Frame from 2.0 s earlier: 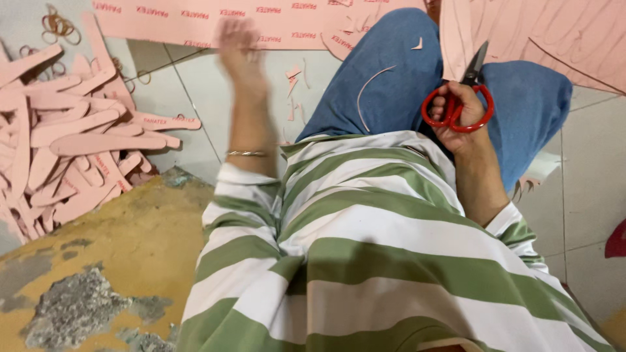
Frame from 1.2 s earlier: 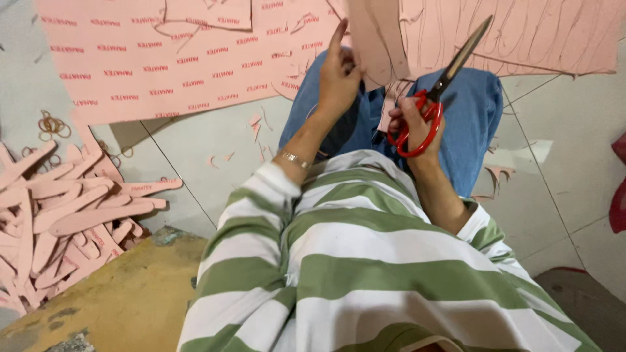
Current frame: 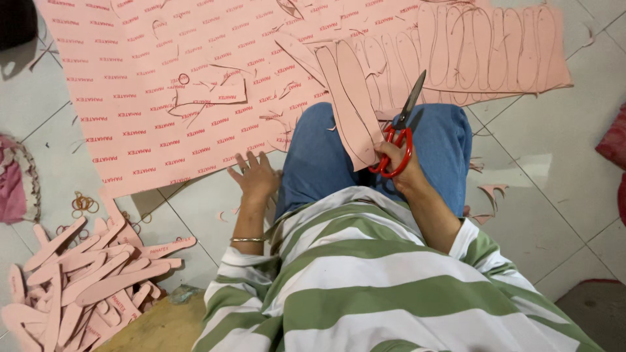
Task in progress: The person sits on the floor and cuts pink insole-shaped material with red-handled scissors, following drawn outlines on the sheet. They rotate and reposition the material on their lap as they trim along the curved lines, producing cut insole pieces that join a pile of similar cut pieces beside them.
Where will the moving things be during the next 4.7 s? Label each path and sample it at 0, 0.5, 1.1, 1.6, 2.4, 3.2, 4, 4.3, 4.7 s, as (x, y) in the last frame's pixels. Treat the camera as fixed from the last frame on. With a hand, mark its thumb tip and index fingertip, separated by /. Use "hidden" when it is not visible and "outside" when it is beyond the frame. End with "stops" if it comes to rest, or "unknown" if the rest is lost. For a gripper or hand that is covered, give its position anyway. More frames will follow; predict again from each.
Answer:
red-handled scissors: (402, 125) (397, 129) (394, 127) (414, 146) (383, 186) (408, 166) (476, 97) (408, 141) (391, 168)
pink piece with two insole outlines: (350, 104) (349, 108) (344, 109) (316, 113) (320, 122) (334, 121) (406, 141) (344, 121) (323, 124)
left hand: (290, 164)/(266, 143) (335, 164)/(319, 127) (313, 127)/(308, 115) (320, 133)/(328, 142) (325, 155)/(307, 133) (355, 165)/(359, 163) (351, 198)/(348, 190) (344, 161)/(346, 152) (324, 153)/(322, 141)
right hand: (376, 140)/(381, 141) (372, 141)/(376, 134) (371, 146)/(373, 139) (387, 168)/(386, 162) (379, 221)/(368, 189) (384, 178)/(381, 163) (443, 109)/(456, 92) (401, 150)/(389, 144) (380, 190)/(378, 182)

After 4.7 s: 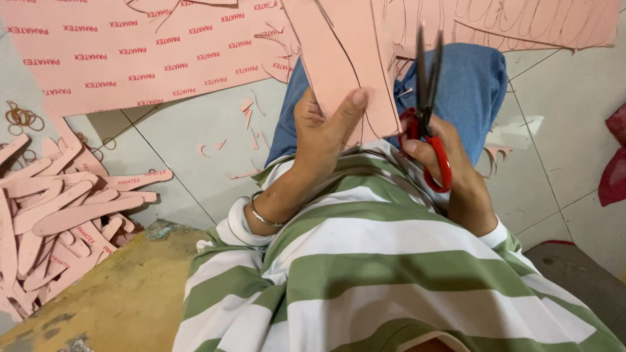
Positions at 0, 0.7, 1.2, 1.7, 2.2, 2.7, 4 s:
red-handled scissors: (424, 119) (411, 134) (411, 131) (403, 134) (411, 140) (418, 140) (417, 143)
pink piece with two insole outlines: (344, 49) (354, 68) (354, 73) (337, 88) (334, 91) (348, 94) (351, 107)
left hand: (356, 92)/(352, 75) (372, 109)/(370, 94) (374, 117)/(374, 108) (333, 80)/(328, 63) (337, 94)/(326, 79) (356, 102)/(351, 90) (374, 110)/(373, 105)
right hand: (407, 144)/(402, 133) (399, 155)/(385, 141) (396, 150)/(396, 158) (396, 175)/(388, 152) (394, 168)/(392, 163) (398, 162)/(395, 151) (396, 155)/(398, 163)

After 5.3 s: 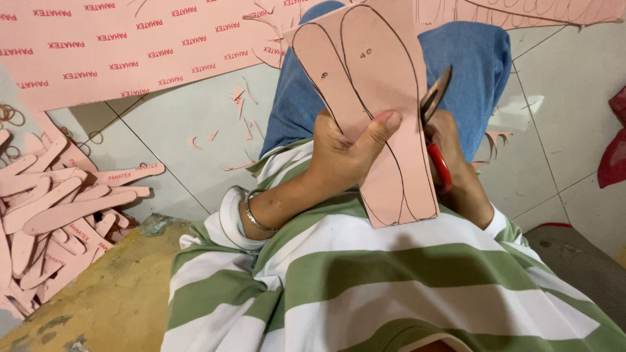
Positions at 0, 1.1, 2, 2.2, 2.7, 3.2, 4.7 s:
red-handled scissors: (427, 123) (435, 116) (434, 97) (432, 89) (433, 84) (438, 81) (455, 56)
pink piece with two insole outlines: (377, 110) (388, 114) (393, 111) (390, 108) (393, 112) (396, 112) (365, 80)
left hand: (393, 120)/(394, 115) (405, 125)/(406, 117) (406, 117)/(408, 112) (408, 115)/(410, 109) (408, 115)/(411, 107) (411, 113)/(414, 106) (367, 78)/(370, 73)
right hand: (398, 134)/(397, 133) (398, 123)/(407, 115) (405, 105)/(407, 99) (412, 104)/(410, 95) (415, 97)/(417, 97) (418, 95)/(414, 86) (449, 71)/(425, 87)

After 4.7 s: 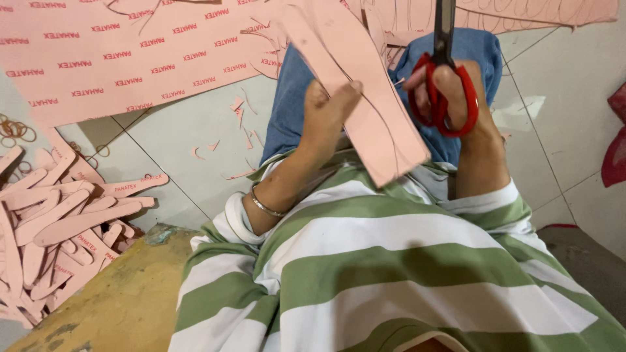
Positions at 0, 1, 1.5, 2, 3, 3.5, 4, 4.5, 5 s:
red-handled scissors: (442, 61) (426, 90) (456, 56) (485, 81) (506, 65) (549, 25) (484, 25) (431, 85) (390, 136)
pink piece with two insole outlines: (357, 86) (340, 57) (347, 109) (361, 41) (356, 32) (397, 76) (356, 68) (276, 50) (234, 59)
left hand: (359, 84)/(362, 79) (338, 63)/(342, 49) (332, 92)/(338, 88) (390, 107)/(388, 103) (272, 31)/(273, 36) (321, 132)/(324, 121) (289, 91)/(288, 89) (360, 94)/(360, 86) (344, 82)/(348, 87)
right hand: (437, 75)/(415, 91) (407, 111)/(401, 117) (429, 87)/(431, 90) (443, 84)/(435, 73) (464, 81)/(464, 86) (504, 31)/(507, 36) (449, 43)/(450, 47) (400, 106)/(393, 107) (390, 173)/(368, 123)

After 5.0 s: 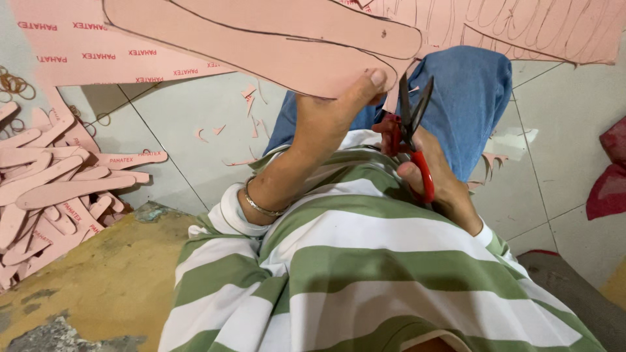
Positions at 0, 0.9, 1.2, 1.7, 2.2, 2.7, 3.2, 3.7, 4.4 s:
red-handled scissors: (408, 137) (414, 124) (418, 125) (428, 123) (443, 131) (427, 134) (424, 138) (427, 140) (425, 145)
pink piece with two insole outlines: (269, 34) (265, 93) (269, 89) (264, 84) (272, 60) (373, 37) (378, 39) (375, 39) (386, 44)
left hand: (376, 74)/(377, 80) (400, 99)/(407, 99) (396, 99)/(404, 94) (399, 105)/(409, 101) (405, 110)/(412, 106) (404, 92)/(407, 96) (408, 100)/(407, 109) (407, 105)/(411, 109) (411, 106)/(413, 117)
right hand: (406, 172)/(385, 123) (421, 165)/(391, 124) (430, 166)/(395, 130) (437, 165)/(402, 125) (462, 170)/(423, 131) (437, 173)/(412, 152) (430, 177)/(405, 142) (429, 175)/(412, 156) (423, 176)/(405, 145)

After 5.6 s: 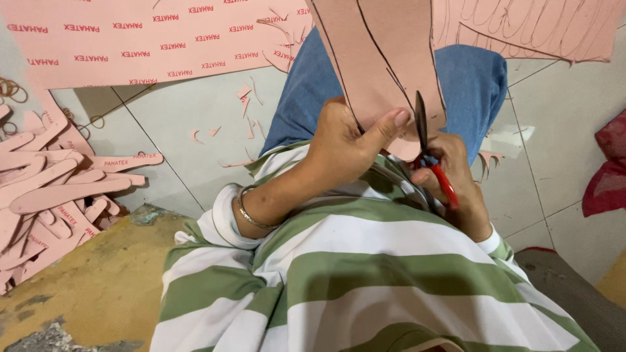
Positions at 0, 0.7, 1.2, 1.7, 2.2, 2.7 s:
pink piece with two insole outlines: (377, 41) (364, 42) (380, 52) (371, 53) (363, 56) (367, 59)
left hand: (403, 114)/(398, 132) (395, 113)/(397, 123) (397, 119)/(389, 137) (391, 118)/(395, 113) (376, 103)/(383, 107) (381, 112)/(387, 118)
right hand: (417, 182)/(407, 152) (417, 180)/(416, 161) (423, 186)/(425, 154) (416, 187)/(429, 167) (413, 172)/(420, 155) (412, 167)/(420, 157)

